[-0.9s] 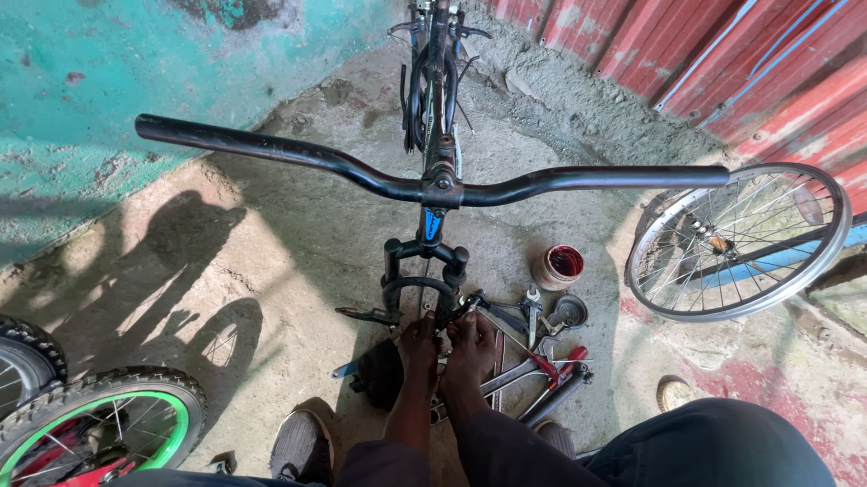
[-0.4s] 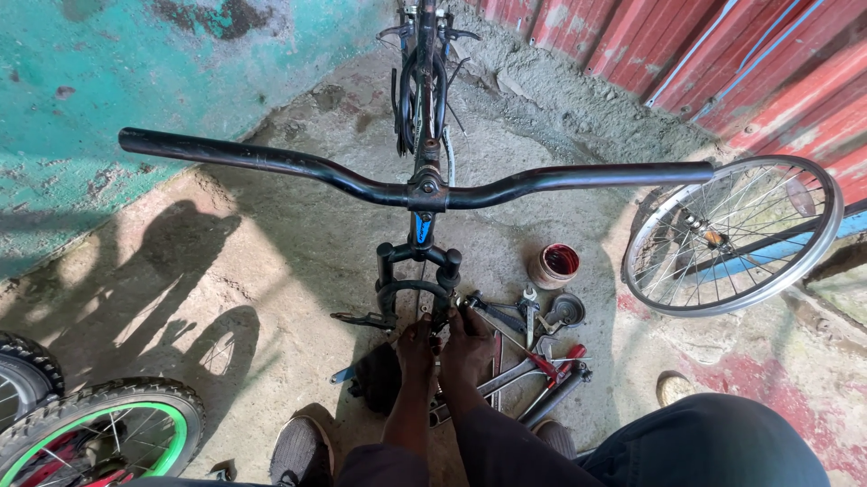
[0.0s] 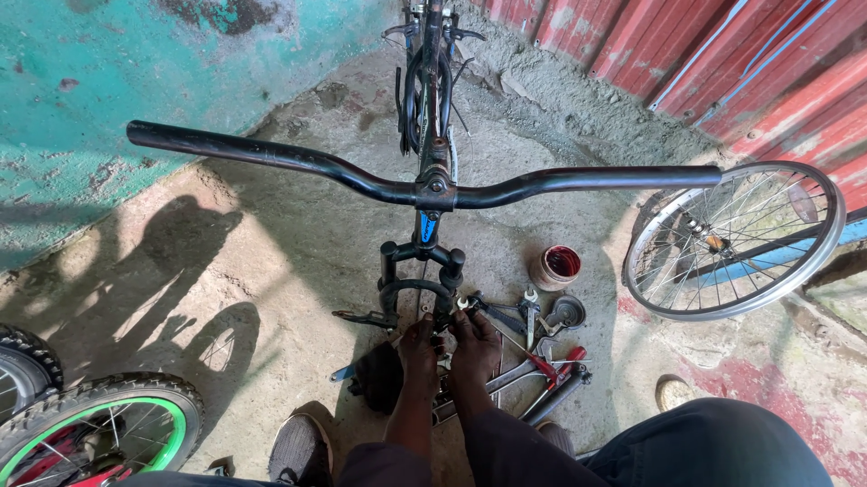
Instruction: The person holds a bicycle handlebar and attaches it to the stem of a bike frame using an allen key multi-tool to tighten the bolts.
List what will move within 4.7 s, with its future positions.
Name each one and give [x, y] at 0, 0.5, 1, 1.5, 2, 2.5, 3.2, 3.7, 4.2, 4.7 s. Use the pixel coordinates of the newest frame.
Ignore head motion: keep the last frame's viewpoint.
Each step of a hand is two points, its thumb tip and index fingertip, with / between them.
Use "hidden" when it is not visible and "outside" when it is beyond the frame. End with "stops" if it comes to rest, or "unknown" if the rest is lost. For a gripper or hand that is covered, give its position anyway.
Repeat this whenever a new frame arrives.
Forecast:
black brake arm: [457, 317] [456, 315] [458, 316] [458, 315] [418, 317] [418, 312] [414, 320] [410, 310] stops
black rag: [377, 376] [377, 376] [377, 376] [377, 376] [377, 376] [377, 376] [377, 376] [384, 363] [395, 352] [406, 343]
left hand: [430, 315]/[433, 323] [431, 314]/[433, 322] [427, 313]/[433, 322] [426, 313]/[429, 322] [415, 321]/[420, 314] [412, 317]/[419, 314] [407, 321]/[418, 310] [353, 357]/[362, 356] [390, 358]/[391, 365] [414, 346]/[418, 357]
right hand: [458, 312]/[466, 310] [462, 311]/[468, 312] [468, 318]/[469, 322] [481, 308]/[469, 317] [434, 330]/[429, 316] [434, 326]/[431, 313] [474, 352]/[470, 350] [479, 371]/[479, 374] [458, 375]/[463, 383] [454, 370]/[460, 376]

